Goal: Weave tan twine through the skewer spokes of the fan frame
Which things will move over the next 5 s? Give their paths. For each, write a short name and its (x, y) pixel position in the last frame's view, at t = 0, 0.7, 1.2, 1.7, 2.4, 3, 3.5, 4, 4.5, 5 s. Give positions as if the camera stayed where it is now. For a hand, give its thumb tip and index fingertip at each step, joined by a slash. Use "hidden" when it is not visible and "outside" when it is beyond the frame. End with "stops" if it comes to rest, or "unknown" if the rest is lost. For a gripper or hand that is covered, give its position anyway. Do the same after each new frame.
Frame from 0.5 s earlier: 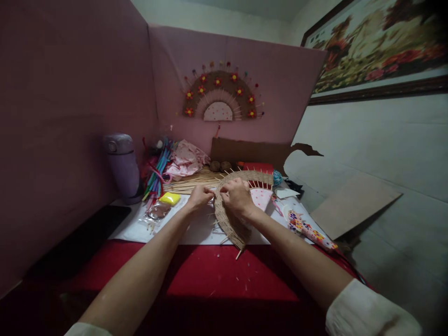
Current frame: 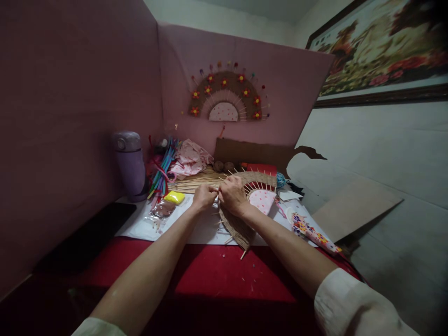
twine-woven skewer fan with pink center: (242, 186) (234, 189) (238, 189) (238, 188) (242, 170) (257, 163) (262, 162) (263, 165) (265, 167) (271, 165)
left hand: (216, 193)/(219, 195) (213, 194)/(217, 194) (213, 194)/(216, 194) (214, 195)/(217, 195) (219, 183)/(222, 183) (225, 183)/(229, 183) (230, 187)/(234, 187) (234, 179)/(239, 185) (234, 181)/(241, 186) (241, 192)/(240, 190)
right hand: (220, 191)/(222, 191) (244, 178)/(240, 184) (245, 298)/(249, 311) unknown

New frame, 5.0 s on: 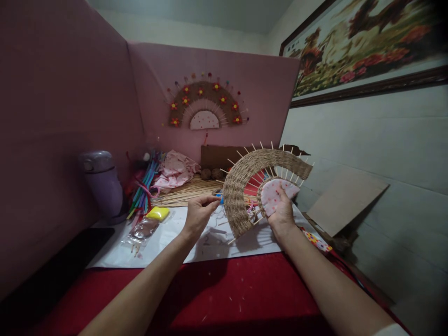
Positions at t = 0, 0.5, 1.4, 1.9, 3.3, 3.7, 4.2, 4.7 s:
twine-woven skewer fan with pink center: (252, 170) (255, 169) (261, 169) (266, 169) (272, 170) stops
left hand: (222, 202)/(222, 199) (225, 206)/(223, 208) (229, 212)/(233, 209) (231, 216)/(235, 218) (239, 221)/(242, 222) (234, 221)/(239, 218) (235, 223)/(240, 225) (236, 222)/(242, 226)
right hand: (278, 185)/(275, 185) (279, 186)/(276, 186) (285, 188)/(281, 187) (290, 187)/(284, 187) (296, 189)/(287, 187) stops

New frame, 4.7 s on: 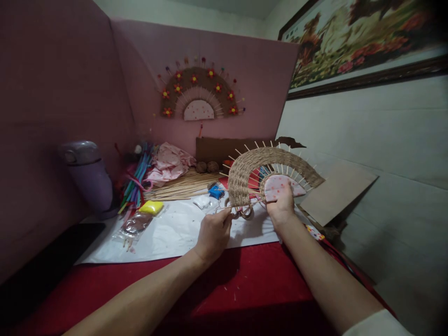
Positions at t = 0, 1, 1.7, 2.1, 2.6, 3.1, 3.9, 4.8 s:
twine-woven skewer fan with pink center: (265, 162) (257, 167) (248, 170) (244, 170) (241, 171) (236, 175) (232, 179) (229, 182)
left hand: (231, 215)/(236, 218) (225, 205)/(221, 208) (219, 200)/(218, 202) (217, 199)/(216, 200) (211, 193)/(209, 194) (212, 193)/(206, 195) (207, 191)/(205, 192) (201, 190)/(203, 191)
right hand: (289, 181)/(279, 179) (280, 181)/(275, 179) (272, 181)/(269, 180) (270, 181)/(267, 180) (267, 182)/(264, 179) (263, 183)/(261, 180) (259, 183)/(256, 182) (256, 185)/(252, 183)

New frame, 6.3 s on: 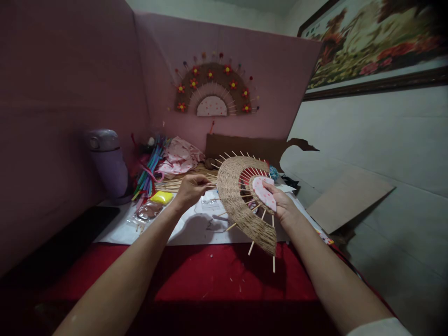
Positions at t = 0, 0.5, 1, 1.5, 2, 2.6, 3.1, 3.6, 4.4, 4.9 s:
left hand: (216, 185)/(213, 188) (221, 187)/(220, 188) (218, 194)/(215, 191) (218, 193)/(216, 191) (216, 191)/(214, 191) (216, 191)/(217, 192) (215, 191)/(216, 191) (217, 192)/(215, 188) (214, 192)/(211, 187) (213, 198)/(212, 187)

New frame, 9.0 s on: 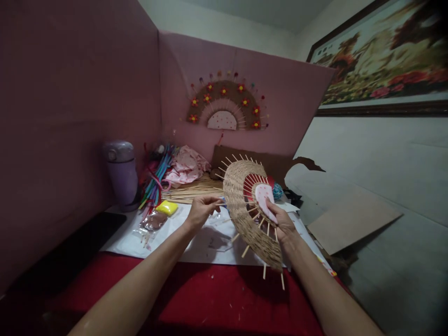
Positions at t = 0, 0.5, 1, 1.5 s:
twine-woven skewer fan with pink center: (241, 194) (241, 205) (237, 213) (241, 215)
left hand: (224, 202)/(224, 203) (215, 199)/(213, 201) (215, 199)/(211, 201) (218, 202)/(220, 202)

